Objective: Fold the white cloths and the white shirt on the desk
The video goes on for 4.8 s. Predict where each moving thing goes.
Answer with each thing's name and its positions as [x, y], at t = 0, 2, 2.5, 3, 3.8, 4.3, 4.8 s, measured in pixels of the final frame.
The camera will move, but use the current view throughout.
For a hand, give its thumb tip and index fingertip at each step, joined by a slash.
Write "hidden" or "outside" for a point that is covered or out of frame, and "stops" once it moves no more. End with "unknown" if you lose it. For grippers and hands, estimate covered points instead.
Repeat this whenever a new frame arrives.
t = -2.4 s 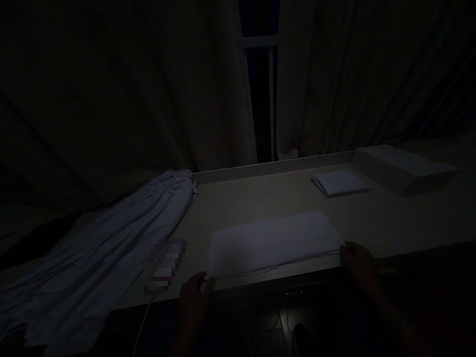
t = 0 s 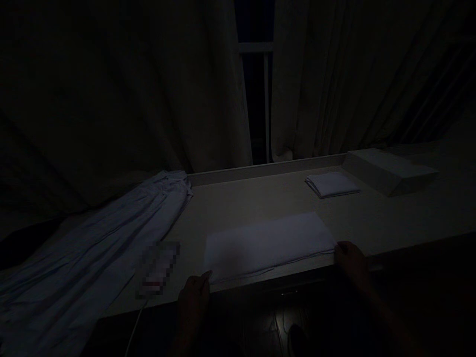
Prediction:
white cloth: [269, 245] [266, 249] [266, 250] [265, 248] [275, 237] [273, 240] [272, 240]
left hand: [207, 282]/[211, 272] [230, 253]/[219, 237] [271, 247]/[266, 230] unknown
right hand: [337, 246]/[337, 245] [325, 233]/[332, 240] unknown

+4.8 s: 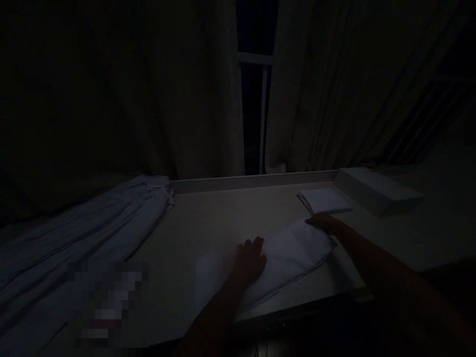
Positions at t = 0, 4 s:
white cloth: [260, 265] [239, 283]
left hand: [265, 255]/[265, 239] [234, 331]/[233, 295]

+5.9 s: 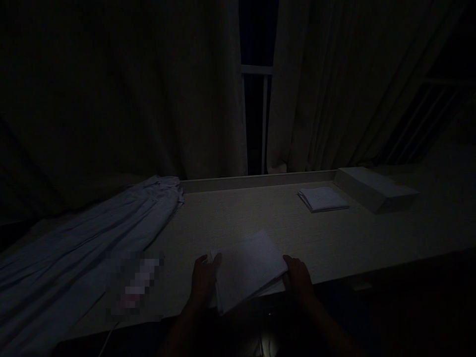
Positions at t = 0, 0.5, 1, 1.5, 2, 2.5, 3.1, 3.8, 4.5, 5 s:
left hand: [219, 255]/[211, 254] [219, 254]/[211, 253] [226, 280]/[219, 264] [240, 254]/[236, 243] [248, 263]/[239, 243] unknown
right hand: [288, 272]/[282, 258] [289, 275]/[282, 256] [289, 276]/[282, 256] [289, 250]/[286, 245] [266, 226]/[271, 235] [266, 229]/[274, 238] [266, 237]/[274, 236] [271, 238]/[277, 252] [273, 256]/[277, 266] [277, 266]/[279, 265]

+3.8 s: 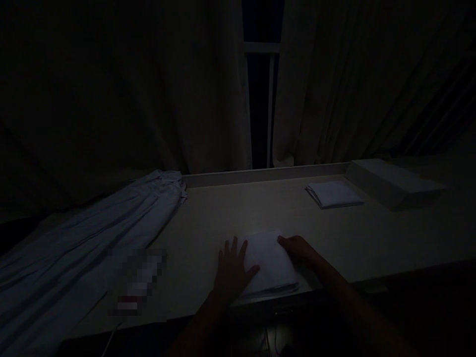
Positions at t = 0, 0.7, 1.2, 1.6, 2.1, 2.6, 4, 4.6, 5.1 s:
right hand: [278, 238]/[285, 252] [281, 258]/[285, 268] [285, 268]/[287, 266] [294, 285]/[295, 270] [288, 267]/[292, 272] [287, 257]/[293, 267] unknown

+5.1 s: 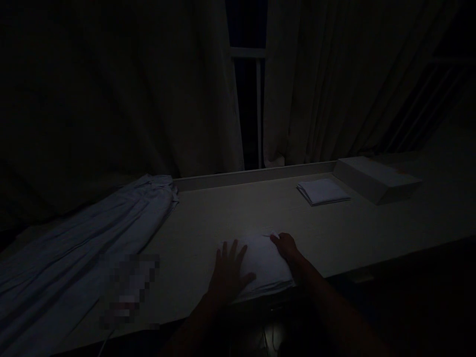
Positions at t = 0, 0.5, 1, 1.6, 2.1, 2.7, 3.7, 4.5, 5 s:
right hand: [272, 236]/[275, 243] [268, 228]/[270, 234] [267, 229]/[274, 236] [269, 229]/[276, 235] [268, 229]/[275, 234] [268, 229]/[275, 236] [268, 230]/[273, 234] [271, 229]/[272, 234] [276, 233]/[275, 231]

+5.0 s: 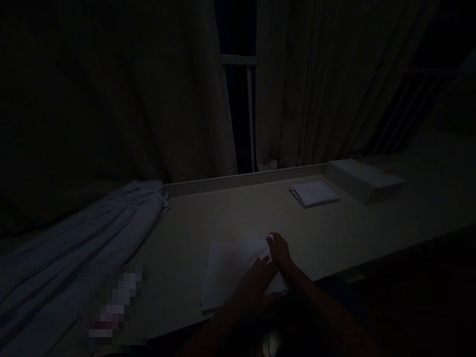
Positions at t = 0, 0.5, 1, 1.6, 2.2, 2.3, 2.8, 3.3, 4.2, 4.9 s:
left hand: [276, 296]/[279, 267] [240, 267]/[232, 247] [242, 269]/[232, 247] [248, 259]/[248, 243] [233, 265]/[224, 244] [231, 265]/[223, 244] [226, 262]/[224, 246] [228, 263]/[223, 245] [241, 285]/[237, 254] [239, 290]/[236, 256]
right hand: [270, 237]/[268, 234] [267, 237]/[270, 231] [246, 260]/[258, 240] [247, 261]/[250, 242] [241, 258]/[244, 240] [241, 258]/[244, 240] [229, 262]/[230, 245] [241, 260]/[246, 240] [244, 261]/[250, 240] [235, 281]/[237, 252]

